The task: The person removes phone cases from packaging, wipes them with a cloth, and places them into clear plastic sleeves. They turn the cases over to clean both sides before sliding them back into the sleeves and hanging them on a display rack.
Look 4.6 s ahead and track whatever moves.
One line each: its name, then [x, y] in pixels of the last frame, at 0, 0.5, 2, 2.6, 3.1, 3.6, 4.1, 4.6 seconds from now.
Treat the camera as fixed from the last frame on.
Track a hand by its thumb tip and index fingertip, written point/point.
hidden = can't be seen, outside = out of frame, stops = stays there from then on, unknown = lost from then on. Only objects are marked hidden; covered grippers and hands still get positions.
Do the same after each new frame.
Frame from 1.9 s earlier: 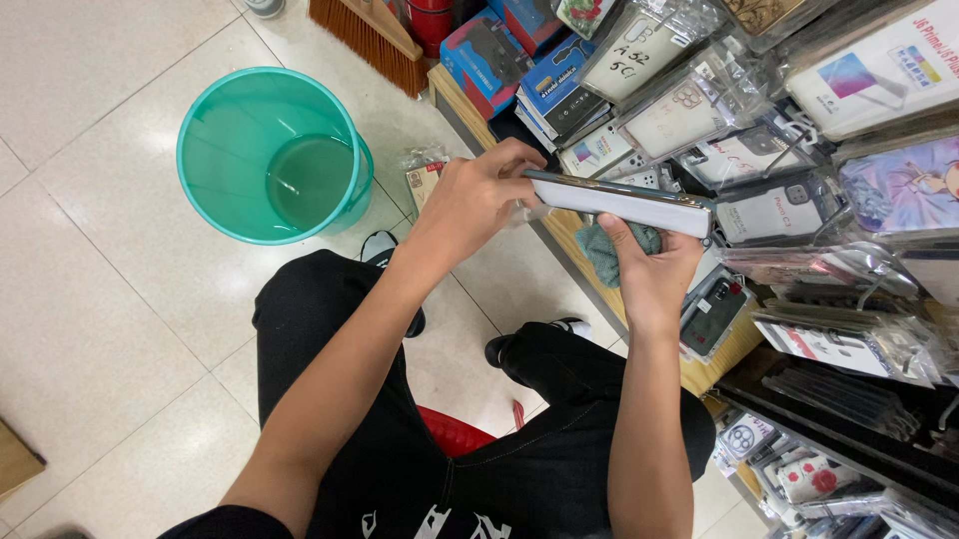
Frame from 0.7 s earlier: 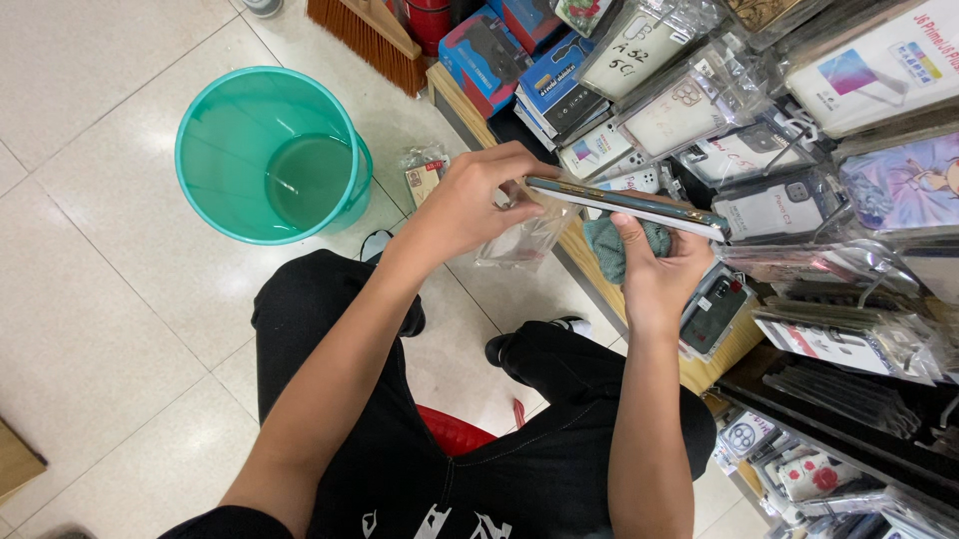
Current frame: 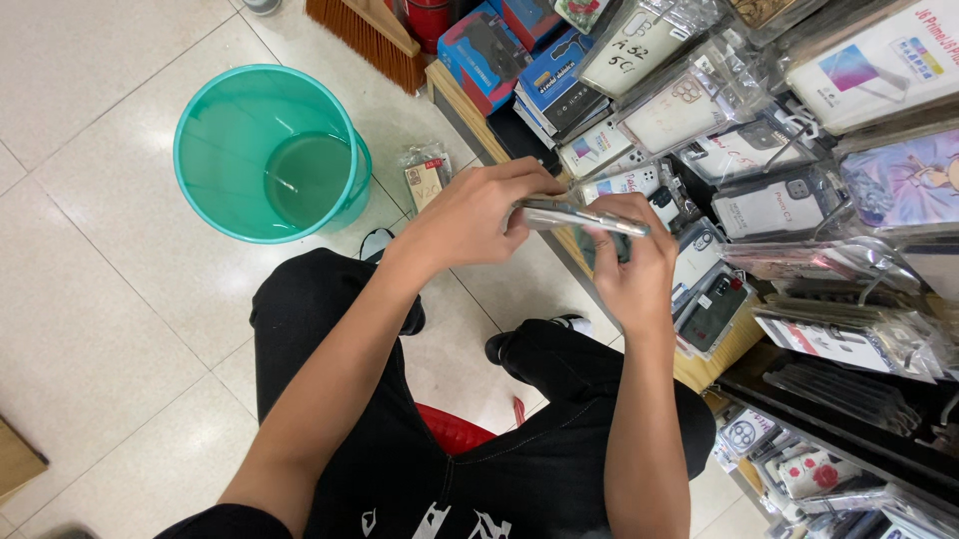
blue phone case with white insert: [577, 216] [534, 209] [553, 234] [555, 222] [551, 222] [559, 223] [554, 235] [557, 246]
clear plastic sleeve with red label: [536, 219] [534, 212] [548, 238] [551, 230] [549, 227] [558, 225] [550, 239] [552, 254]
green cleaning cloth: [602, 244] [609, 247] [601, 263] [618, 248] [624, 245] [611, 265] [608, 262] [618, 268]
left hand: [521, 215]/[559, 197] [520, 214]/[563, 200] [563, 190]/[571, 200] [560, 183]/[572, 157] [551, 164]/[568, 163] [568, 188]/[565, 185] [572, 192]/[567, 161] [559, 204]/[603, 177]
right hand: [590, 214]/[587, 212] [602, 221]/[608, 189] [592, 208]/[599, 203] [615, 198]/[629, 184] [622, 202]/[615, 199] [634, 208]/[617, 212] [603, 210]/[601, 219] [623, 208]/[612, 213]

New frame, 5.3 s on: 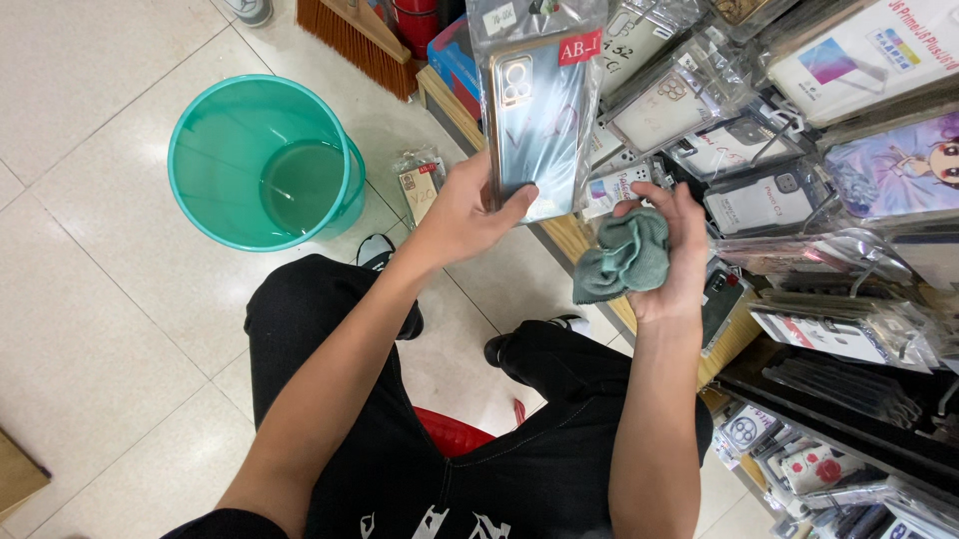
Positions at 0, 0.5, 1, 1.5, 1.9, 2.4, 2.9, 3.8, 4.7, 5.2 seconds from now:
blue phone case with white insert: [538, 129] [571, 178] [561, 185] [561, 214] [537, 243] [548, 283] [549, 260] [464, 173] [557, 176] [576, 171]
clear plastic sleeve with red label: [538, 108] [574, 158] [565, 167] [568, 191] [540, 224] [552, 274] [555, 244] [462, 158] [566, 161] [582, 150]
green cleaning cloth: [623, 256] [613, 197] [554, 189] [550, 187] [518, 213] [547, 190] [624, 183] [487, 288] [595, 258] [492, 228]
left hand: [531, 194]/[519, 198] [529, 159]/[584, 173] [523, 160]/[568, 182] [534, 190]/[558, 209] [498, 164]/[522, 166] [530, 187]/[563, 185] [589, 207]/[581, 150] [410, 91]/[473, 75] [529, 173]/[527, 139] [492, 162]/[544, 167]
right hand: [684, 188]/[634, 187] [598, 205]/[665, 150] [540, 205]/[538, 156] [546, 200]/[539, 156] [503, 230]/[490, 190] [543, 207]/[531, 163] [638, 204]/[622, 154] [514, 277]/[464, 291] [619, 191]/[604, 184] [487, 236]/[483, 200]

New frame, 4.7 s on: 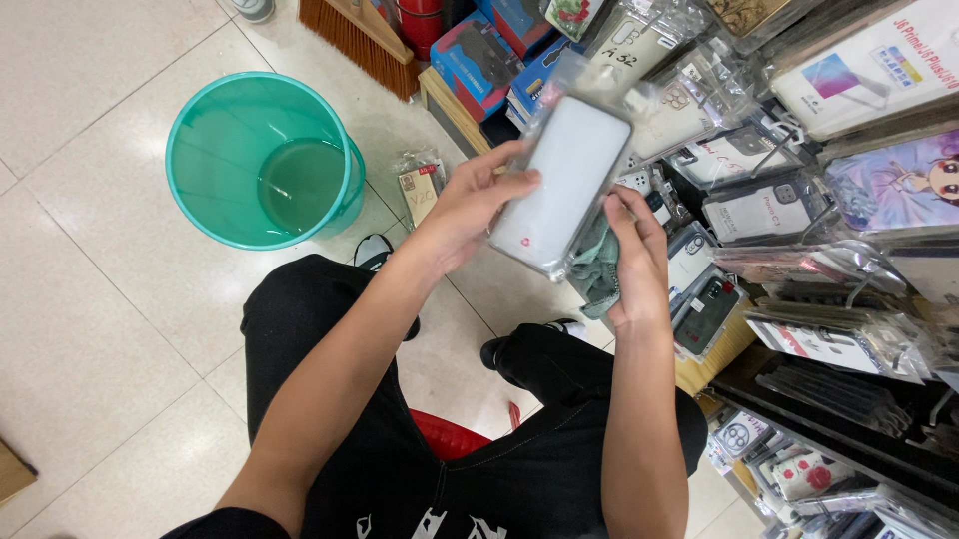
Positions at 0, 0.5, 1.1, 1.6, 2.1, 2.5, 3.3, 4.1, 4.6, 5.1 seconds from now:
blue phone case with white insert: [562, 184] [581, 180] [591, 242] [605, 221] [608, 262] [591, 241] [603, 236] [655, 301] [785, 410] [887, 443]
clear plastic sleeve with red label: [571, 169] [587, 159] [601, 227] [616, 209] [622, 253] [605, 229] [619, 220] [662, 296] [798, 409] [899, 441]
green cleaning cloth: [598, 266] [498, 235] [657, 187] [529, 223] [683, 217] [735, 233] hidden [721, 312] [828, 508] [860, 470]
left hand: [535, 181]/[532, 146] [497, 168]/[549, 174] [569, 206]/[597, 199] [559, 205]/[600, 226] [598, 254]/[625, 232] [579, 236]/[603, 194] [602, 262]/[611, 186] [671, 273]/[688, 276] [800, 389]/[816, 371] [915, 430]/[921, 422]
right hand: [624, 200]/[608, 193] [492, 243]/[490, 207] [667, 184]/[683, 146] [531, 225]/[529, 192] [712, 195]/[700, 172] [744, 264]/[778, 212] [668, 197]/[685, 168] [722, 294]/[733, 274] [869, 499]/[881, 417] [940, 460]/[938, 456]

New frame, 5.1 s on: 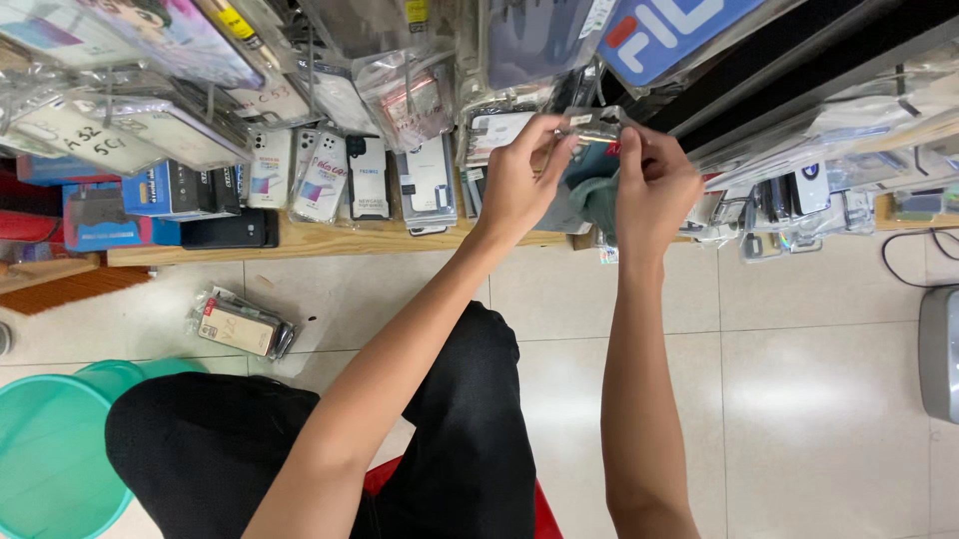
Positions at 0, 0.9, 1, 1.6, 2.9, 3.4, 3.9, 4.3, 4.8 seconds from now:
blue phone case with white insert: [581, 168] [565, 122] hidden hidden hidden hidden hidden hidden hidden
clear plastic sleeve with red label: [586, 156] [564, 113] hidden hidden hidden hidden hidden hidden hidden
green cleaning cloth: [598, 205] [569, 159] [568, 156] [562, 129] [470, 244] [330, 337] [98, 417] outside outside
left hand: [573, 138]/[573, 126] [564, 144]/[553, 93] [563, 152]/[558, 103] [477, 219]/[479, 201] [450, 299]/[441, 248] [284, 324]/[277, 305] [24, 429]/[23, 434] outside [5, 380]/[14, 366]
right hand: [630, 132]/[627, 129] [577, 75]/[588, 93] [576, 72]/[587, 81] [582, 76]/[592, 65] [496, 226]/[495, 195] [361, 290]/[366, 309] [118, 390]/[141, 386] outside outside

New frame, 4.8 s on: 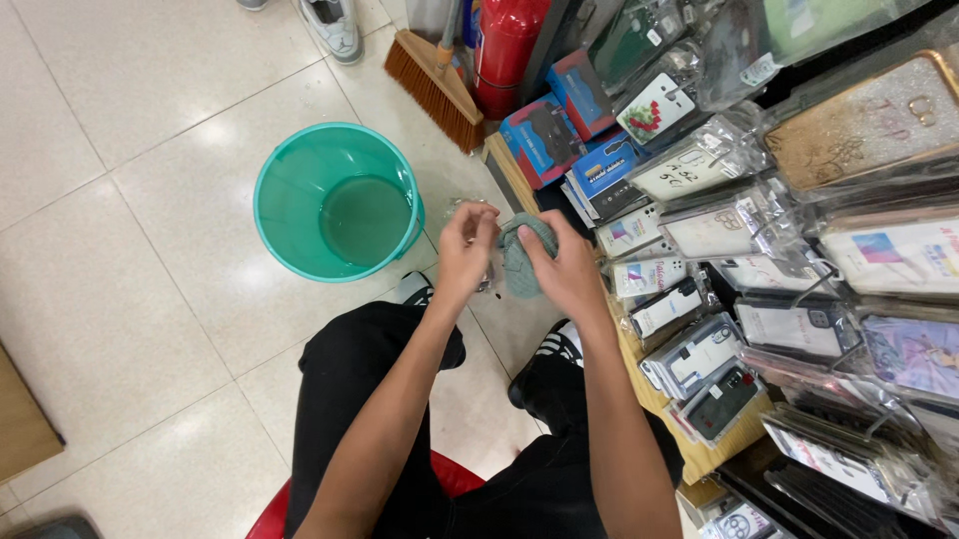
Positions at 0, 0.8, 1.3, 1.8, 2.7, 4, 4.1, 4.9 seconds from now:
green cleaning cloth: [524, 253] [522, 271] [524, 274] [564, 249] hidden [639, 387] [643, 389] [633, 389]
rose-gold phone case with white insert: hidden [464, 253] [466, 255] [512, 206] [620, 309] [583, 348] [589, 348] [581, 344]
clear plastic sleeve with red label: hidden [464, 246] [465, 247] [510, 196] [616, 324] [586, 351] [591, 356] [583, 350]
left hand: [488, 211]/[498, 210] [467, 263]/[439, 256] [461, 268]/[448, 269] [510, 231]/[499, 218] [578, 275]/[623, 279] [564, 264]/[572, 263] [572, 270]/[587, 273] [576, 335]/[575, 330]
right hand: [516, 230]/[521, 227] [529, 275]/[529, 262] [532, 275]/[531, 261] [572, 243]/[576, 233] [653, 299]/[647, 265] [617, 355]/[619, 358] [620, 352]/[622, 356] [610, 353]/[601, 351]

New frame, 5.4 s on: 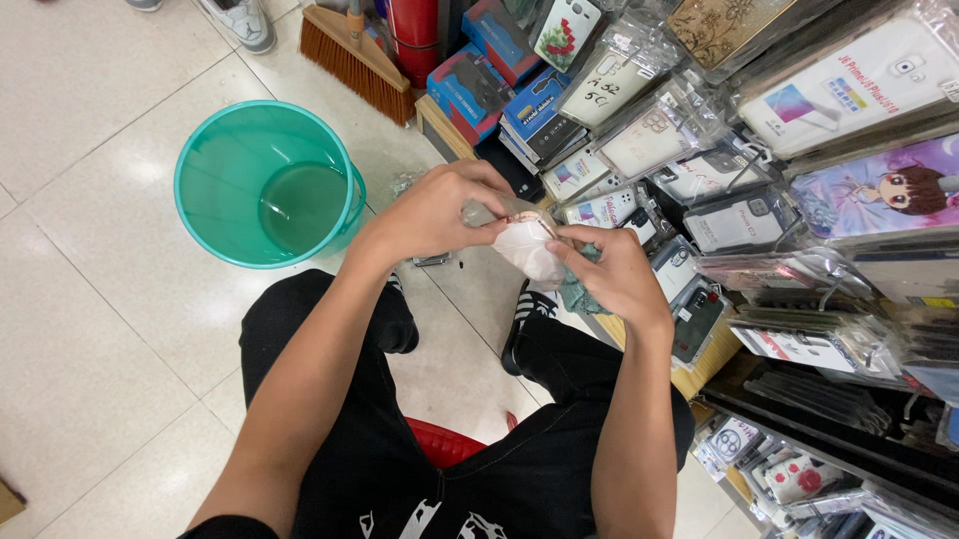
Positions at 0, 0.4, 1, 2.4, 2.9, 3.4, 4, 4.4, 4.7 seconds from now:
green cleaning cloth: [580, 287] [577, 283] [576, 281] [575, 252] [564, 280] [580, 282] [561, 278] [559, 260] [556, 253]
rose-gold phone case with white insert: [529, 247] [513, 244] [493, 202] [512, 236] [505, 224] [428, 93] [506, 223] [532, 202] [536, 198]
clear plastic sleeve with red label: [526, 249] [517, 245] [506, 228] [508, 250] [510, 251] [537, 213] [584, 145] [618, 145] [625, 145]
left hand: [504, 231]/[508, 226] [498, 205]/[504, 203] [481, 158]/[485, 152] [526, 190]/[517, 198] [500, 156]/[506, 166] [337, 69]/[353, 71] [514, 160]/[478, 145] [559, 218]/[538, 158] [554, 221]/[540, 144]
right hand: [555, 246]/[543, 241] [552, 244]/[544, 245] [550, 251]/[545, 261] [565, 208]/[559, 209] [515, 257]/[539, 222] [547, 246]/[548, 257] [543, 217]/[547, 199] [561, 198]/[560, 191] [567, 197]/[569, 183]

